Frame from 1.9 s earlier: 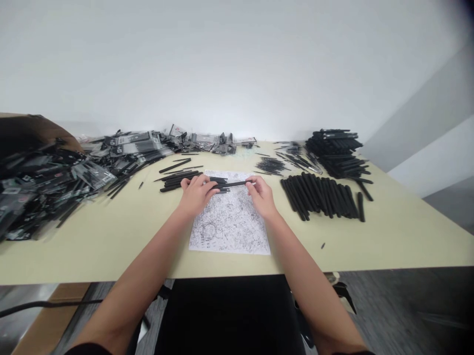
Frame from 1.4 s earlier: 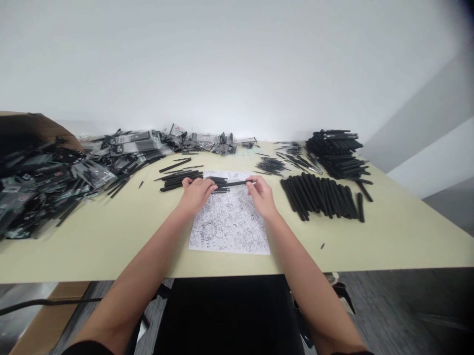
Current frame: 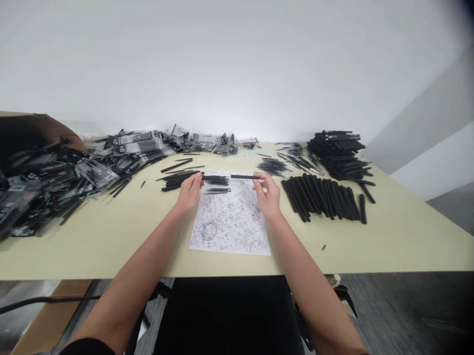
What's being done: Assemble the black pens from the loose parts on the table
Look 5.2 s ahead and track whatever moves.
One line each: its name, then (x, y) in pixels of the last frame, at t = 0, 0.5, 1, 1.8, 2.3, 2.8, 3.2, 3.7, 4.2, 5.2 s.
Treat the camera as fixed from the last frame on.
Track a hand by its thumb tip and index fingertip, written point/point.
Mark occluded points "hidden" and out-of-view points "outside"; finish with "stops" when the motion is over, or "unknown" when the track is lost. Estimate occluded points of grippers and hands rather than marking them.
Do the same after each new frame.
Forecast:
black pen barrel: (244, 177) (250, 173) (250, 173) (250, 173) (250, 172) (249, 173) (250, 173) (247, 185) (248, 188) (249, 190)
black pen tip section: (210, 177) (182, 163) (167, 165) (166, 166) (165, 166) (164, 164) (154, 165) (192, 180) (195, 189) (199, 189)
left hand: (199, 173)/(201, 186) (178, 168)/(179, 173) (164, 164)/(166, 164) (160, 164)/(163, 165) (160, 164)/(162, 164) (156, 163)/(159, 163) (146, 164)/(148, 162) (190, 177)/(190, 177) (191, 188)/(192, 187) (197, 189)/(195, 188)
right hand: (255, 179)/(254, 176) (260, 178)/(259, 174) (260, 178)/(259, 174) (260, 178)/(259, 174) (260, 178)/(259, 175) (260, 178)/(259, 174) (260, 178)/(259, 174) (257, 183)/(255, 183) (260, 186)/(256, 186) (260, 187)/(257, 189)

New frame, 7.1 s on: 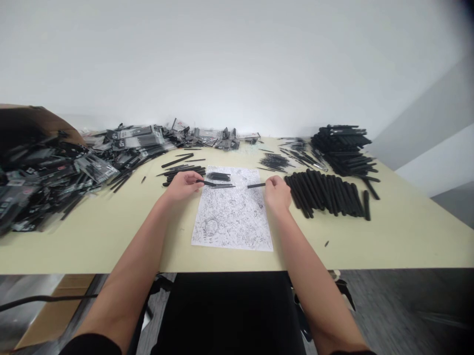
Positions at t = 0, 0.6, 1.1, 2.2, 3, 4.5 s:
black pen barrel: (257, 185) (254, 186) (255, 186) (251, 182) (254, 179) (240, 181)
right hand: (270, 183)/(265, 183) (267, 185)/(261, 185) (267, 184)/(261, 185) (263, 182)/(259, 181) (267, 180)/(263, 178) (246, 184)/(246, 182)

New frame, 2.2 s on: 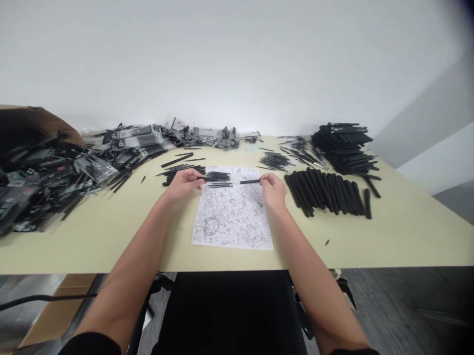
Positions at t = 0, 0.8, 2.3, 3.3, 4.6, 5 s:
black pen barrel: (251, 181) (254, 178) (240, 180) (238, 182) stops
right hand: (263, 181)/(259, 180) (266, 179)/(263, 177) (246, 183)/(246, 181) (248, 180)/(248, 189) (244, 185)/(244, 183) (244, 183)/(247, 190)

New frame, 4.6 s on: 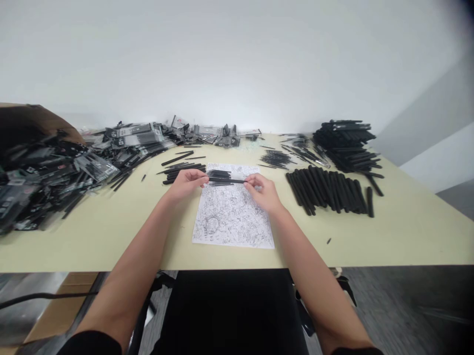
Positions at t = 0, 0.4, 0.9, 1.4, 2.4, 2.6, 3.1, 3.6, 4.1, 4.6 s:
black pen barrel: (236, 181) (236, 180) (225, 172) (191, 166) hidden hidden hidden hidden hidden hidden
black pen tip section: (216, 180) (216, 179) (205, 171) (174, 167) hidden hidden hidden hidden hidden hidden
left hand: (211, 180)/(207, 181) (211, 181)/(207, 181) (203, 170)/(198, 172) (168, 162)/(170, 165) (192, 176)/(191, 167) (191, 176)/(193, 168) (192, 174)/(193, 166) (192, 174)/(194, 165) (195, 173)/(199, 168) (203, 178)/(205, 177)
right hand: (244, 184)/(245, 181) (245, 181)/(247, 189) (247, 181)/(248, 185) (251, 179)/(251, 183) (272, 182)/(279, 174) (275, 181)/(279, 176) (276, 183)/(278, 173) (275, 188)/(274, 172) (252, 195)/(229, 183) (235, 197)/(228, 185)

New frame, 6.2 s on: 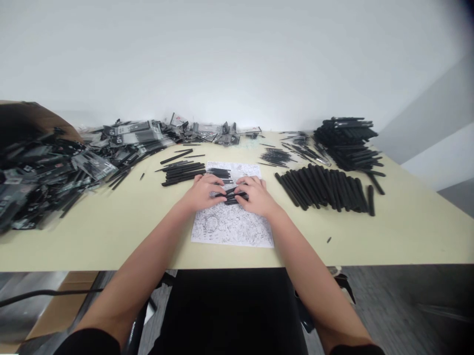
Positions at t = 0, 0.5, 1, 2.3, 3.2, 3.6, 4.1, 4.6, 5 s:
black pen barrel: (238, 193) (242, 189) (246, 179) (245, 176) (241, 175) (244, 176) (240, 175) (240, 176) (250, 166)
black pen tip section: hidden (225, 186) (224, 177) (223, 176) (220, 173) (221, 174) (217, 173) (211, 173) (182, 155)
left hand: (226, 199)/(225, 197) (221, 186)/(222, 187) (217, 176)/(217, 177) (216, 175)/(217, 175) (213, 173)/(215, 173) (214, 174)/(215, 174) (208, 170)/(208, 169) (201, 163)/(202, 175) (175, 156)/(182, 165)
right hand: (237, 197)/(235, 196) (239, 184)/(241, 182) (258, 169)/(261, 188) (256, 170)/(255, 186) (250, 175)/(252, 178) (254, 170)/(253, 184) (247, 177)/(248, 177) (248, 177)/(250, 180) (256, 171)/(259, 169)

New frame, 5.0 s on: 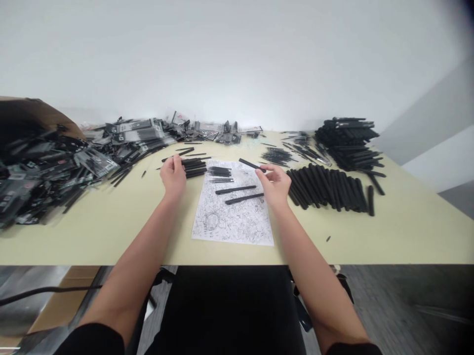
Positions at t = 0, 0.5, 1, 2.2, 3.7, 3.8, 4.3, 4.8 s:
black pen barrel: (251, 165) (251, 166) (251, 166) (251, 166) (254, 176) stops
black pen tip section: (184, 153) (174, 155) (171, 156) (163, 156) (200, 176) stops
left hand: (176, 154)/(183, 163) (165, 155)/(165, 153) (164, 155)/(159, 149) (157, 158)/(147, 149) (195, 177)/(196, 171) stops

